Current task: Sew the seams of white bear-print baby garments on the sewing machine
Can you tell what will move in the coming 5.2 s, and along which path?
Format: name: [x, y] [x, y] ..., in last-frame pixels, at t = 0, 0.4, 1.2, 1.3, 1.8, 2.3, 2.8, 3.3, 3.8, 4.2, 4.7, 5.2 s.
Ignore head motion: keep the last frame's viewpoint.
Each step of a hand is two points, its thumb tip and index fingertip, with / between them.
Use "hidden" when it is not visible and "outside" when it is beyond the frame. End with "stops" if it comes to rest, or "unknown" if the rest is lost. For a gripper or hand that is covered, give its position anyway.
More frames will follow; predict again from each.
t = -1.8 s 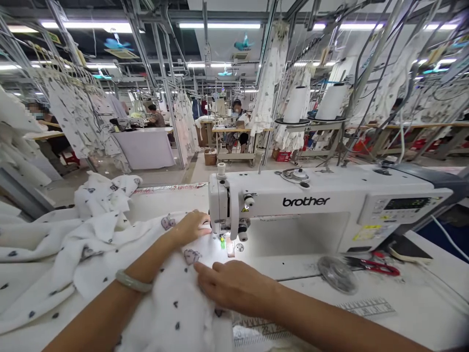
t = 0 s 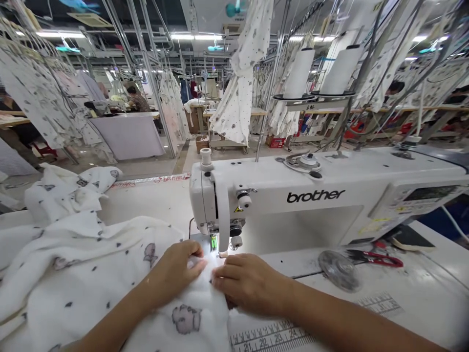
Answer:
white bear-print baby garment: [99, 269] [103, 271] [108, 265] [110, 263] [108, 270] [103, 286] [112, 276] [99, 271] [108, 268] [108, 268] [111, 265] [120, 263]
left hand: [202, 258]/[200, 263] [201, 257]/[202, 257] [202, 244]/[206, 247] [202, 243]/[205, 246] [204, 248]/[206, 244] [180, 304]/[193, 296] [196, 309]/[223, 292] [196, 280]/[221, 272] [209, 315]/[218, 273] [185, 260]/[200, 258] [192, 270]/[206, 262] [203, 288]/[220, 285]
right hand: [219, 286]/[217, 286] [221, 286]/[215, 278] [224, 274]/[218, 264] [223, 274]/[218, 264] [224, 277]/[223, 260] outside outside [228, 315]/[234, 318] [225, 334]/[233, 332] [234, 341]/[234, 332] [226, 291]/[207, 279] [231, 317]/[239, 309]

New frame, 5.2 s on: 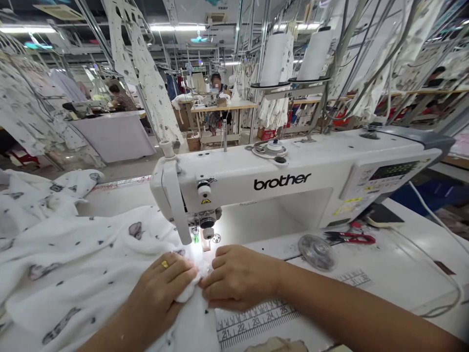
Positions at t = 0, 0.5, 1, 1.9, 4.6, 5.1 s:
white bear-print baby garment: [88, 266] [84, 266] [94, 263] [76, 269] [29, 348] [22, 351]
left hand: [182, 282]/[199, 277] [181, 266]/[198, 264] [190, 252]/[191, 260] [180, 263]/[202, 252] unknown
right hand: [209, 307]/[219, 298] [207, 295]/[213, 289] [209, 299]/[215, 293] [205, 272]/[203, 253] outside outside

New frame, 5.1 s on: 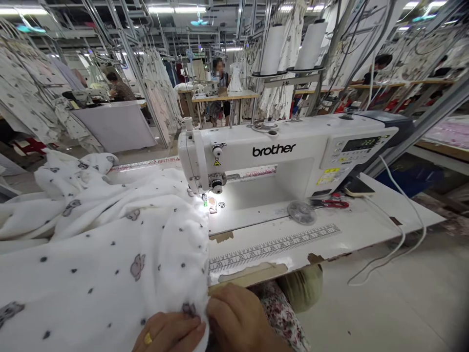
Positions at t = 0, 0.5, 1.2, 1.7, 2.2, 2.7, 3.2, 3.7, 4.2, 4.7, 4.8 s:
white bear-print baby garment: [106, 249] [105, 247] [123, 217] [133, 207] [135, 208] [134, 209] [132, 211] [122, 214] [119, 218] [123, 214] [124, 213]
right hand: [212, 313]/[204, 313] [208, 316]/[203, 309] [230, 291]/[233, 284] [225, 268]/[241, 263] [220, 268]/[222, 269] [215, 250]/[211, 252] [215, 247]/[217, 252] [214, 234]/[210, 241] [211, 234]/[219, 238] [211, 235]/[214, 238] [212, 234]/[215, 238]

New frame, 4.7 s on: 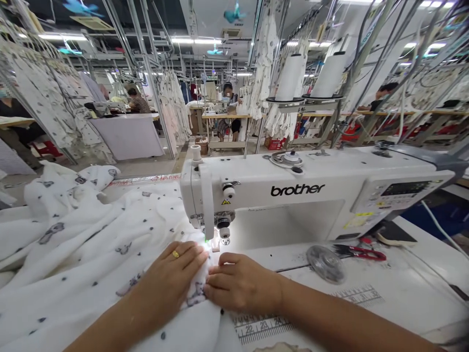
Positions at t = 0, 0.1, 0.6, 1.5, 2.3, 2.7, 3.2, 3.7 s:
white bear-print baby garment: [103, 254] [105, 252] [108, 249] [107, 253] [112, 251] [114, 247] [109, 251] [107, 252]
left hand: [188, 268]/[208, 257] [195, 272]/[211, 259] [197, 253]/[204, 251] [187, 257]/[189, 265] [200, 265]/[199, 253] [202, 267]/[202, 261] [198, 269]/[210, 268] [190, 271]/[210, 266]
right hand: [210, 289]/[213, 292] [211, 287]/[214, 292] [214, 269]/[211, 275] [213, 259]/[211, 263] [218, 281]/[219, 283] [218, 278]/[224, 281] [217, 281]/[228, 280] [216, 273]/[213, 265]

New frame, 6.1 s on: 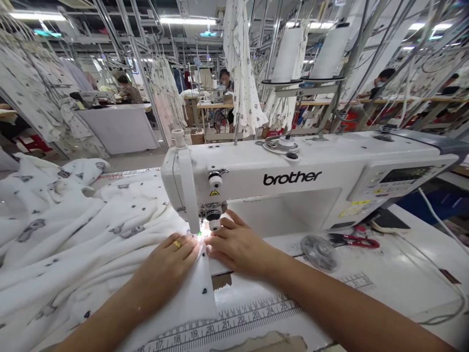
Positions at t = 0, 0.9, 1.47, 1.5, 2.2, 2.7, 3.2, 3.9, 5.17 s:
white bear-print baby garment: [92, 244] [74, 250] [87, 245] [87, 244] [83, 244] [89, 241] [85, 244] [88, 248] [74, 242]
left hand: [186, 254]/[200, 249] [159, 249]/[169, 256] [184, 282]/[201, 265] [183, 280]/[200, 266] [180, 264]/[201, 254] [187, 262]/[194, 270] [186, 260]/[195, 262] [197, 263]/[206, 264] [185, 247]/[203, 233]
right hand: [210, 253]/[207, 247] [211, 290]/[206, 287] [215, 316]/[219, 303] [215, 316]/[219, 303] [209, 307]/[202, 291] [212, 302]/[205, 293] [211, 270]/[202, 264] [210, 273]/[214, 271] [205, 259]/[205, 240]

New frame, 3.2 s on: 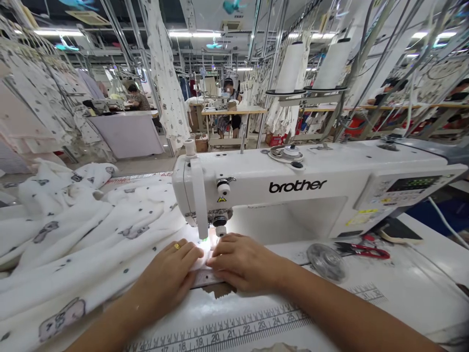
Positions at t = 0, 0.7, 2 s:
white bear-print baby garment: [97, 246] [100, 250] [86, 245]
left hand: [191, 265]/[200, 267] [202, 268]/[211, 270] [190, 252]/[208, 238]
right hand: [216, 277]/[207, 270] [215, 279]/[218, 277] [210, 265]/[210, 246]

